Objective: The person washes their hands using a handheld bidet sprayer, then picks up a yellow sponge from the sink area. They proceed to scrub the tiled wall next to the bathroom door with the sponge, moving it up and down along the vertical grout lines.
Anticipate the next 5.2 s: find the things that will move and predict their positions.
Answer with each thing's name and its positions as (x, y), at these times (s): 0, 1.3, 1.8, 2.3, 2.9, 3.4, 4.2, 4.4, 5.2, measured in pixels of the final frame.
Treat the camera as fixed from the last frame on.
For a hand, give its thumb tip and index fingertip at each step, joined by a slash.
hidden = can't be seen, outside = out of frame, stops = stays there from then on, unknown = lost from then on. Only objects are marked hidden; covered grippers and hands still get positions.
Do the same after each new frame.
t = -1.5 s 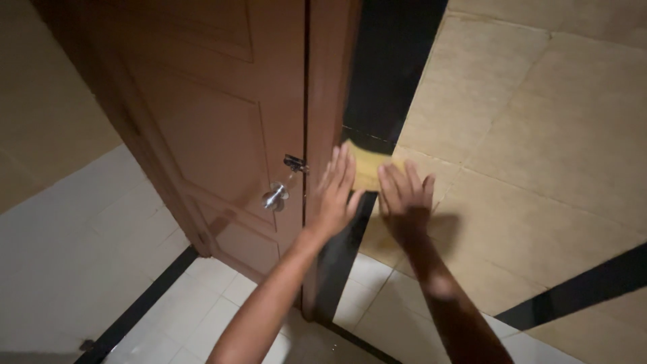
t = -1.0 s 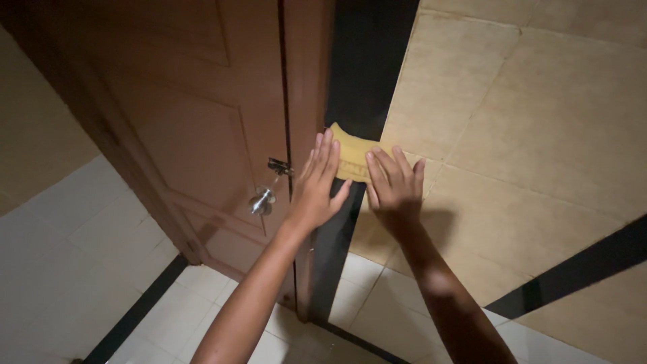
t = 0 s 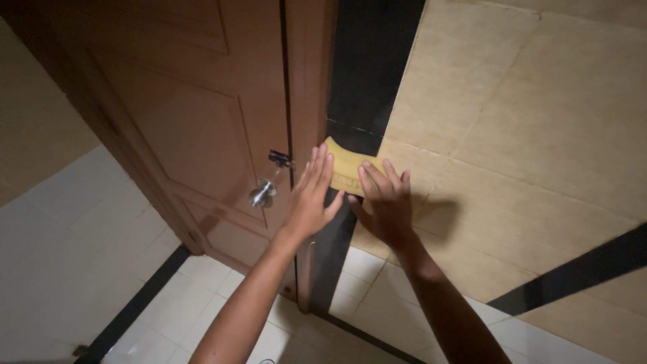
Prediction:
yellow sponge: (354, 171) (340, 205) (337, 209) (352, 143) (356, 137) (369, 163) (486, 175) (486, 196) (541, 189)
left hand: (342, 191)/(329, 152) (329, 225)/(319, 190) (328, 228)/(319, 196) (336, 161)/(328, 126) (340, 159)/(330, 120) (355, 184)/(347, 148) (459, 203)/(465, 163) (460, 221)/(467, 183) (508, 221)/(522, 180)
right hand: (352, 197)/(360, 170) (345, 223)/(346, 204) (345, 225)/(343, 208) (360, 164)/(362, 141) (360, 165)/(365, 133) (373, 186)/(378, 158) (481, 206)/(506, 179) (477, 224)/(504, 199) (532, 209)/(565, 191)

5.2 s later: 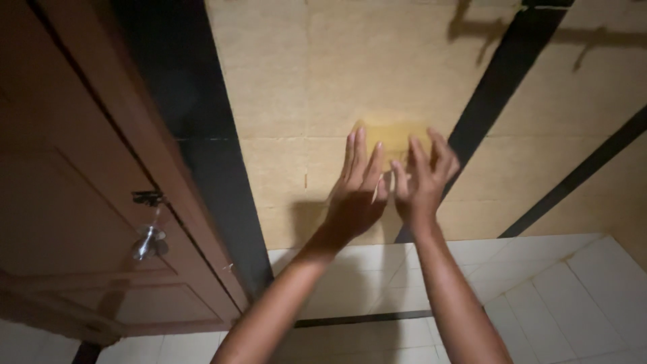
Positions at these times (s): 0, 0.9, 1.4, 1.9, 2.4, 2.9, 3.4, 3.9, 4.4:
yellow sponge: (394, 145) (437, 180) (470, 150) (452, 193) (387, 230) (277, 206) (245, 218) (260, 239) (293, 213)
left hand: (381, 180)/(377, 143) (421, 213)/(425, 181) (448, 186)/(451, 148) (434, 227)/(436, 190) (384, 259)/(377, 225) (279, 231)/(255, 202) (244, 250)/(221, 219) (256, 267)/(242, 240) (290, 251)/(277, 218)
right hand: (396, 162)/(411, 140) (431, 198)/(450, 179) (461, 167)/(483, 144) (447, 214)/(463, 194) (383, 242)/(399, 227) (285, 222)/(286, 213) (249, 231)/(255, 214) (268, 250)/(272, 232) (308, 224)/(319, 206)

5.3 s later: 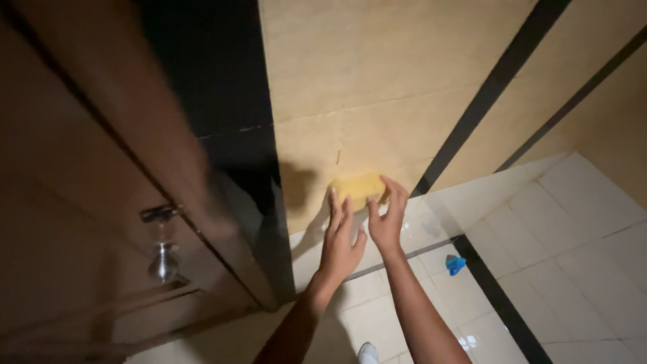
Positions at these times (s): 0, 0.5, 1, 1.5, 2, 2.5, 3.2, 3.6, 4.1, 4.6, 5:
yellow sponge: (358, 190) (388, 196) (390, 201) (420, 181) (424, 205) (480, 163) (475, 188) (521, 146) (485, 189) (538, 140) (525, 167)
left hand: (361, 231)/(348, 198) (386, 241)/(376, 207) (385, 240)/(380, 210) (413, 229)/(407, 193) (414, 245)/(412, 215) (468, 208)/(470, 172) (464, 230)/(469, 198) (506, 190)/(516, 154) (465, 230)/(472, 198) (526, 188)/(536, 148) (514, 205)/(522, 171)
right hand: (371, 199)/(383, 181) (381, 214)/(406, 184) (383, 217)/(406, 191) (414, 198)/(437, 170) (419, 218)/(438, 196) (470, 179)/(501, 155) (465, 203)/(486, 183) (506, 164)/(539, 140) (476, 201)/(499, 182) (530, 156)/(560, 133) (517, 182)/(541, 162)

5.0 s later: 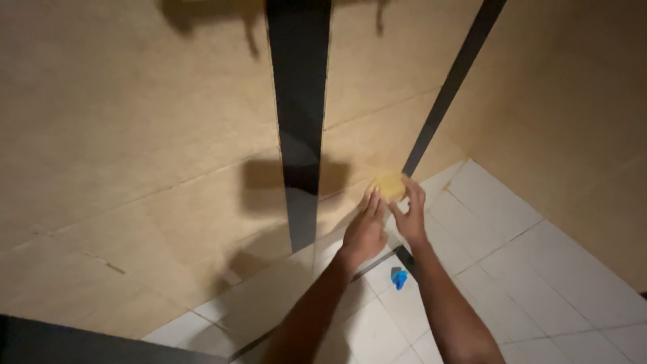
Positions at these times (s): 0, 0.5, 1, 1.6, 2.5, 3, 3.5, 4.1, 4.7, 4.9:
yellow sponge: (387, 189) (382, 175) (358, 130) (325, 225) (95, 260) outside outside (69, 339) (66, 345) (104, 342)
left hand: (381, 233)/(381, 196) (386, 224)/(375, 185) (359, 185)/(340, 142) (320, 273)/(307, 236) (108, 319)/(27, 293) outside outside outside/(30, 354) outside/(19, 363) outside/(74, 361)
right hand: (389, 203)/(403, 180) (383, 188)/(400, 167) (359, 147)/(383, 116) (332, 239)/(341, 213) (137, 277)/(120, 251) (31, 318)/outside outside (97, 347)/(76, 330) (89, 350)/(80, 330) (118, 349)/(113, 331)

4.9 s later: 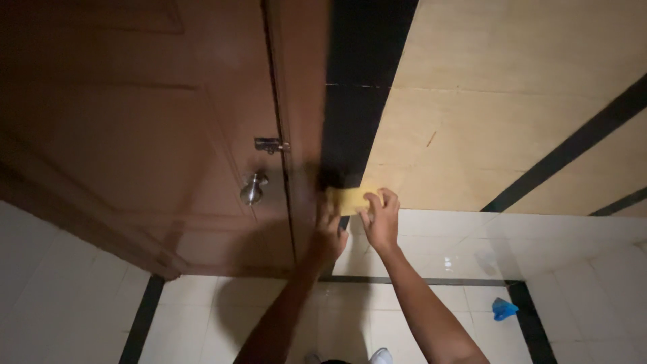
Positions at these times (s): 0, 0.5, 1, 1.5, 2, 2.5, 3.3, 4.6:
yellow sponge: (354, 200) (383, 193) (406, 201) (436, 208) (482, 205) (495, 222) (509, 224) (377, 220)
left hand: (343, 231)/(336, 201) (369, 232)/(366, 194) (384, 234)/(390, 202) (420, 244)/(419, 209) (467, 243)/(470, 204) (487, 265)/(482, 225) (514, 257)/(506, 222) (377, 244)/(350, 216)
right hand: (359, 210)/(366, 195) (387, 207)/(400, 193) (410, 213)/(425, 199) (436, 224)/(447, 207) (481, 220)/(504, 205) (495, 237)/(512, 225) (511, 236)/(529, 221) (388, 233)/(387, 218)

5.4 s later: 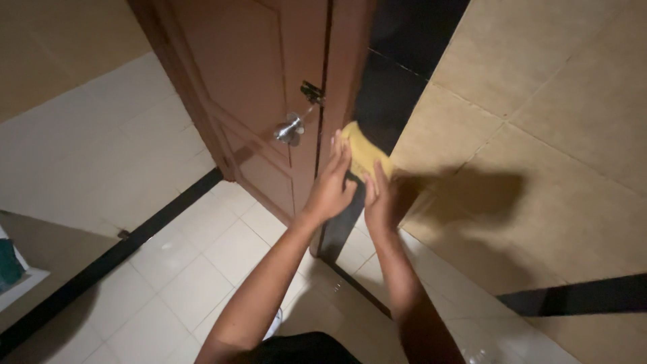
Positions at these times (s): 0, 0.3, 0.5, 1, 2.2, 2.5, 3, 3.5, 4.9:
yellow sponge: (366, 155) (355, 182) (355, 186) (358, 181) (379, 174) (379, 182) (396, 196) (438, 184) (500, 204)
left hand: (348, 180)/(345, 138) (342, 205)/(337, 169) (344, 209)/(336, 174) (344, 205)/(335, 166) (365, 196)/(359, 156) (366, 205)/(359, 167) (380, 223)/(372, 184) (410, 210)/(413, 167) (461, 231)/(476, 185)
right hand: (365, 177)/(375, 161) (357, 200)/(360, 184) (358, 205)/(360, 188) (363, 196)/(366, 181) (388, 188)/(395, 179) (386, 201)/(391, 189) (405, 215)/(410, 203) (444, 206)/(457, 192) (509, 224)/(526, 213)

